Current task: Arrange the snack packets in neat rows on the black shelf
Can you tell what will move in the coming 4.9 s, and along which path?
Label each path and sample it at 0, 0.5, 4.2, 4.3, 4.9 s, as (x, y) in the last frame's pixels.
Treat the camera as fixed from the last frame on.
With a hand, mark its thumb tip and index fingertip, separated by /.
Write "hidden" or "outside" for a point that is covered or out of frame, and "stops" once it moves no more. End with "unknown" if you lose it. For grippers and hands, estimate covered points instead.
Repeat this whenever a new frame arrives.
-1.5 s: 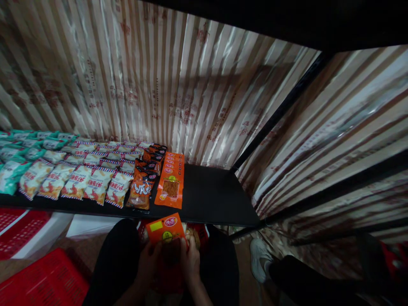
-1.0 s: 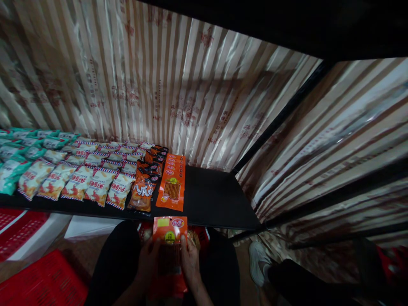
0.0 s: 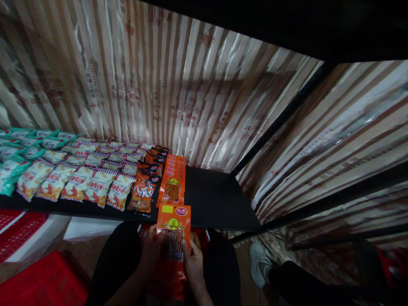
orange snack stick packet: (172, 238) (177, 232) (174, 216) (174, 213) (174, 204)
left hand: (163, 230)/(162, 229) (167, 234)/(166, 225) (169, 214)/(165, 206) (168, 212)/(166, 205) (167, 201)/(167, 195)
right hand: (182, 240)/(178, 238) (186, 236)/(181, 241) (188, 216)/(189, 211) (187, 213)/(189, 209) (186, 202)/(186, 199)

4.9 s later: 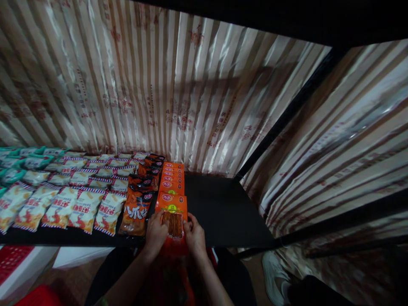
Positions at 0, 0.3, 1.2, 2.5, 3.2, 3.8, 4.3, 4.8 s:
orange snack stick packet: (172, 223) (172, 219) (171, 215) (171, 214) (171, 214) stops
left hand: (164, 220)/(163, 211) (165, 217)/(162, 209) (163, 211)/(161, 204) (178, 206)/(179, 195) (179, 207)/(179, 196) (179, 207)/(180, 196) (180, 208)/(181, 198) (179, 221)/(179, 208)
right hand: (185, 220)/(186, 214) (185, 216)/(185, 210) (183, 211)/(184, 206) (183, 211)/(184, 205) (184, 213)/(183, 206) (184, 208)/(182, 197) (187, 212)/(184, 204) (185, 223)/(182, 215)

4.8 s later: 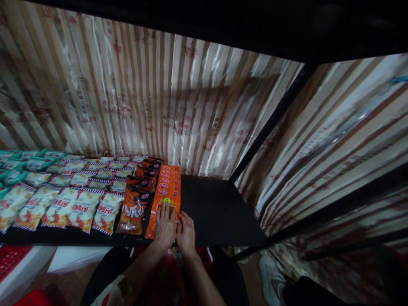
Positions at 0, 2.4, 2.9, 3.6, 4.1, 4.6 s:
orange snack stick packet: hidden (160, 293) (162, 296) (158, 287) (161, 286) (167, 284)
right hand: (180, 222)/(178, 215) (174, 280)/(175, 265) (174, 277)/(171, 275) (168, 284)/(168, 281) (173, 278)/(168, 287) (180, 266)/(175, 284)

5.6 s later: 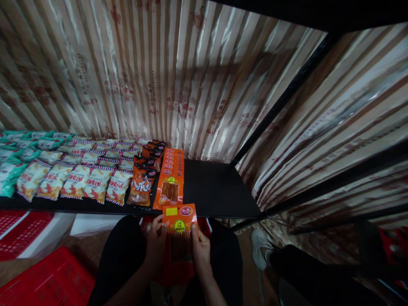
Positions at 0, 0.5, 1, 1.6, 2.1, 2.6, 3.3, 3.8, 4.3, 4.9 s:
orange snack stick packet: (180, 241) (182, 239) (184, 238) (185, 243) (187, 238) (182, 236) (177, 228) (175, 222) (174, 211) (172, 202)
left hand: (167, 222)/(166, 216) (172, 227)/(170, 218) (179, 237)/(178, 225) (180, 239)/(183, 229) (179, 243)/(184, 233) (176, 240)/(178, 233) (168, 219)/(173, 220) (171, 216)/(169, 213) (165, 209)/(161, 200) (164, 204)/(163, 195)
right hand: (192, 225)/(184, 226) (195, 223)/(188, 229) (192, 224)/(186, 230) (185, 230)/(181, 233) (178, 230)/(177, 227) (181, 229)/(177, 225) unknown

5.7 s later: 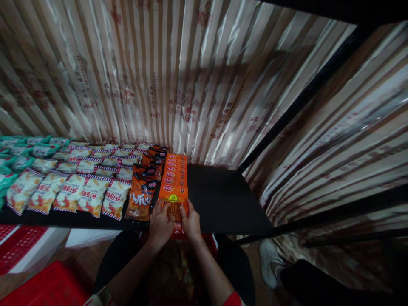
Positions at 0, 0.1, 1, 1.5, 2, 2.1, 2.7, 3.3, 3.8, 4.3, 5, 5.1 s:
left hand: (169, 215)/(169, 204) (171, 214)/(171, 203) (179, 200)/(181, 190) (180, 200)/(181, 190) (180, 200)/(181, 191) (180, 200)/(181, 191) (179, 201)/(181, 190) (179, 201)/(181, 191) (179, 201)/(180, 191) (181, 202)/(181, 191) stops
right hand: (183, 206)/(186, 199) (182, 205)/(186, 198) (182, 206)/(186, 199) (183, 207)/(186, 200) (183, 209)/(184, 201) (184, 210)/(184, 202) (185, 198)/(185, 191) (184, 200)/(185, 190) (184, 200)/(185, 190) (190, 188)/(190, 183) (188, 175)/(189, 171) (188, 175)/(188, 171)

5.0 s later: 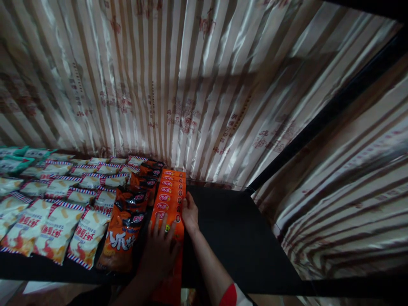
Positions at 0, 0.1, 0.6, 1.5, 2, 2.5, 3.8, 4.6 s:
right hand: (185, 199)/(186, 192) (185, 198)/(185, 192) (183, 194)/(185, 192) (182, 193)/(182, 194) (180, 192)/(181, 193) (179, 192)/(180, 194) (185, 207)/(184, 205) (176, 215)/(177, 218)

